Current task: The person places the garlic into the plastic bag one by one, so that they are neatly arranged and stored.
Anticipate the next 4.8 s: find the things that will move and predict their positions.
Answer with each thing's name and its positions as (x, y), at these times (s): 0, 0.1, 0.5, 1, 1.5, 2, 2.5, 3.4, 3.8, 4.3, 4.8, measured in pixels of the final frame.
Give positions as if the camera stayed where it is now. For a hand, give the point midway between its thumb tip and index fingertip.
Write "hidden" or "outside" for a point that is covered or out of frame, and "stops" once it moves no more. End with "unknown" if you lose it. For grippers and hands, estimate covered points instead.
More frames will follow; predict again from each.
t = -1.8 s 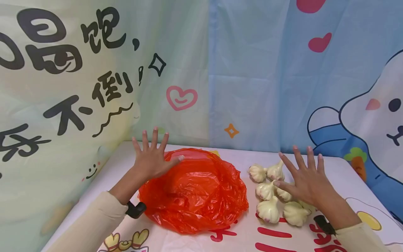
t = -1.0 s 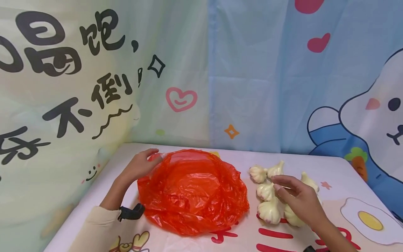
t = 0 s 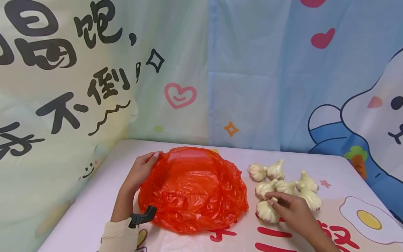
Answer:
white garlic bulb: (267, 211) (267, 212) (266, 199) (238, 183) (224, 178) (208, 173) (192, 169) (182, 164) stops
right hand: (269, 196) (269, 196) (268, 183) (245, 168) (231, 163) (213, 159) (197, 155) (190, 155) (189, 155) (189, 157) (192, 161)

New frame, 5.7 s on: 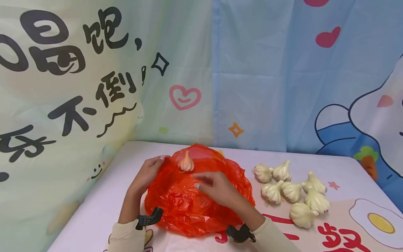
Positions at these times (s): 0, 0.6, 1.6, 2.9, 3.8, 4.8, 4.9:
white garlic bulb: (302, 215) (302, 215) (302, 215) (302, 215) (298, 213) (272, 203) (268, 201)
right hand: (199, 179) (220, 189) (293, 193) (306, 207) (307, 204) (279, 192) (276, 191)

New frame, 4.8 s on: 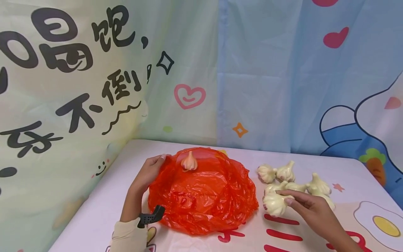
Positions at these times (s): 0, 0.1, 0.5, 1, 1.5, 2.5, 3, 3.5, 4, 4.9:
white garlic bulb: (275, 204) (272, 202) (260, 196) (246, 190) (235, 183) (212, 174) (204, 167) (203, 166) (204, 164) (201, 163)
right hand: (283, 192) (280, 191) (270, 185) (256, 180) (244, 173) (220, 165) (211, 158) (210, 156) (211, 157) (207, 156)

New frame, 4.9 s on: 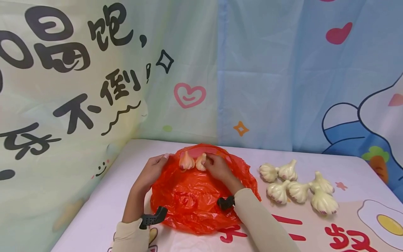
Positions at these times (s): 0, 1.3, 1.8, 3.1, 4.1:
right hand: (208, 155) (206, 158) (208, 154) (242, 170) (288, 167)

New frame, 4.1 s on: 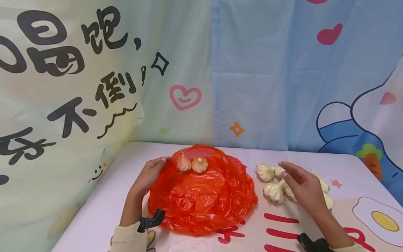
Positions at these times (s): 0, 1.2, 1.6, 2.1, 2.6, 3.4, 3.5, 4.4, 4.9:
white garlic bulb: (273, 191) (269, 192) (268, 192) (269, 190) (263, 184) (239, 178) (236, 178) (216, 178) (210, 172)
right hand: (283, 166) (272, 178) (271, 180) (272, 178) (268, 173) (246, 167) (244, 166) (222, 166) (216, 161)

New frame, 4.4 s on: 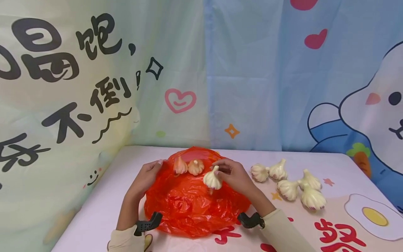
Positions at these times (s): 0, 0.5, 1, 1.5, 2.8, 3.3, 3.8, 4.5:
white garlic bulb: (212, 179) (206, 174) (209, 170) (210, 169) stops
right hand: (218, 168) (211, 163) (216, 158) (217, 158) (217, 160) (219, 159) (222, 157) (234, 160)

